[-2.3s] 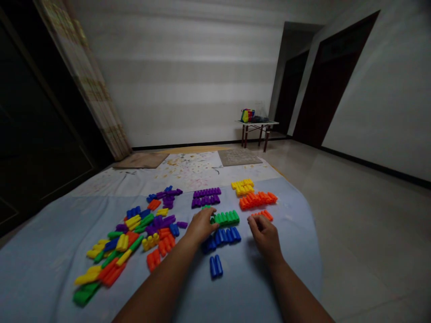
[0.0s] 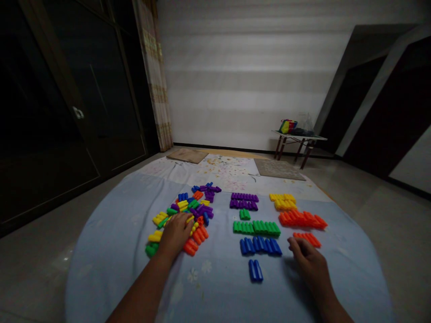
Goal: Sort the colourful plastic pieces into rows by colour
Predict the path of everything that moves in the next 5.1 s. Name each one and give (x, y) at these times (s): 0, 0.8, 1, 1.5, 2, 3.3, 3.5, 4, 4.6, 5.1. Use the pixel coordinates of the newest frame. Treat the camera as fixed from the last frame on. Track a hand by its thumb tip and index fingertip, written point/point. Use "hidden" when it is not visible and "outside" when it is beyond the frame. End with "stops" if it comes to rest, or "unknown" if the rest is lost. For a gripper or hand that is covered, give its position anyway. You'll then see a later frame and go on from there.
yellow plastic piece: hidden (206, 219) (221, 232) (221, 237) (220, 238) (276, 190) (278, 191) (279, 193) (276, 194) (276, 194)
left hand: (192, 220)/(194, 217) (204, 217)/(205, 210) (220, 228)/(221, 223) (219, 238)/(224, 229) (218, 243)/(222, 230) (278, 191)/(275, 186) (280, 190)/(276, 187) (281, 188)/(276, 185) (225, 202)/(224, 202) (210, 223)/(211, 214)
right hand: (289, 241)/(289, 244) (291, 240)/(288, 244) (291, 239)/(289, 244) (293, 236)/(290, 242) (294, 235)/(290, 242) (328, 228)/(320, 233) (327, 227)/(319, 233) (326, 227)/(319, 234) (323, 231)/(319, 234) (322, 231)/(319, 234)

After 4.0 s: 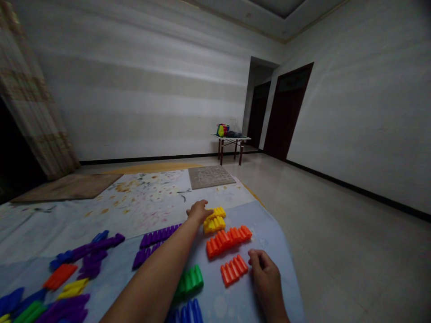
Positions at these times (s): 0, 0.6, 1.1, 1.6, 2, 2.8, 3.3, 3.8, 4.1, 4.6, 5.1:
orange plastic piece: hidden hidden outside outside outside outside (211, 286) (219, 276) (225, 274) stops
left hand: (211, 208)/(207, 204) (102, 291)/(109, 283) outside outside outside outside (207, 306)/(212, 276) (216, 288)/(219, 278) (222, 287)/(226, 270) (206, 294)/(208, 275) outside/(61, 315)

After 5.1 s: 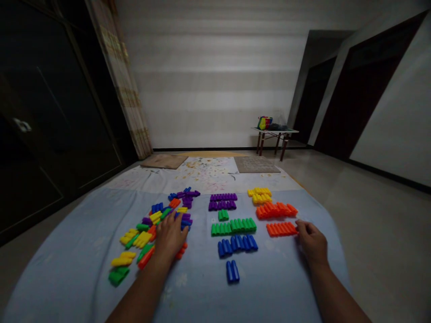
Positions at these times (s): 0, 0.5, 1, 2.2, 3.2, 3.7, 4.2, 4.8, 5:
small green plastic piece: (166, 214) (166, 214) (166, 214) (170, 208) (199, 232) (204, 238) (203, 235) (214, 216) (213, 216)
left hand: (186, 226)/(182, 215) (184, 219)/(183, 212) (181, 228)/(179, 224) (171, 212)/(167, 210) (197, 234)/(200, 224) (202, 246)/(207, 230) (201, 243)/(201, 230) (213, 221)/(212, 212) (211, 221)/(211, 212)

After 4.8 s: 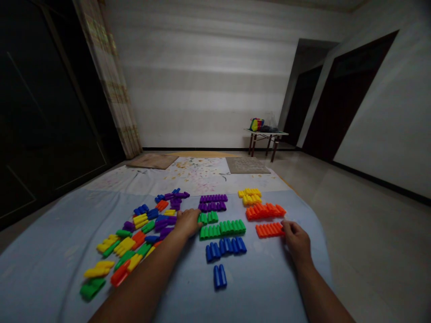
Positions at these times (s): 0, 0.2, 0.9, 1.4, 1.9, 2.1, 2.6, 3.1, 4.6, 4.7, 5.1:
left hand: (201, 224)/(201, 215) (199, 224)/(200, 215) (206, 220)/(206, 215) (190, 237)/(191, 234) (183, 242)/(185, 238) (185, 245)/(188, 243) (186, 249)/(189, 246) (185, 250)/(189, 249) unknown
right hand: (283, 222)/(281, 225) (283, 222)/(281, 224) (283, 222)/(281, 224) (284, 224)/(281, 225) (283, 225)/(283, 227) (280, 227)/(280, 228) (285, 240)/(287, 244) (280, 241)/(283, 245) unknown

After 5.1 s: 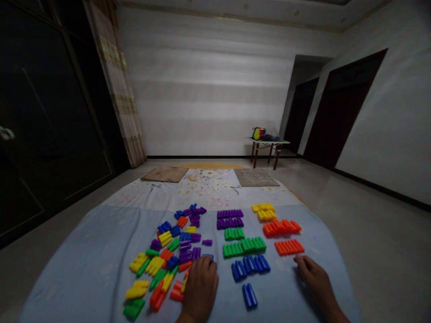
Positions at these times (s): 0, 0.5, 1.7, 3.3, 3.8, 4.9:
yellow plastic piece: (165, 239) (165, 239) (168, 237) (231, 248) (254, 213) (261, 208)
left hand: (211, 274)/(218, 268) (214, 276)/(220, 270) (172, 237)/(169, 231) (232, 254)/(229, 243) (257, 217)/(251, 210) (262, 210)/(259, 206)
right hand: (297, 259)/(296, 265) (299, 260)/(297, 263) (298, 257)/(296, 264) (310, 234)/(303, 239) (307, 231)/(300, 234) (304, 229)/(298, 234)

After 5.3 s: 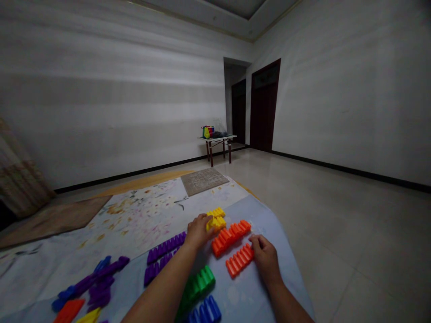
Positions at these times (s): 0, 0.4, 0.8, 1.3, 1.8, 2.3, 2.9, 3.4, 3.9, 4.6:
left hand: (212, 229)/(212, 218) (209, 229)/(209, 222) (189, 231)/(190, 226) outside outside outside outside outside outside outside

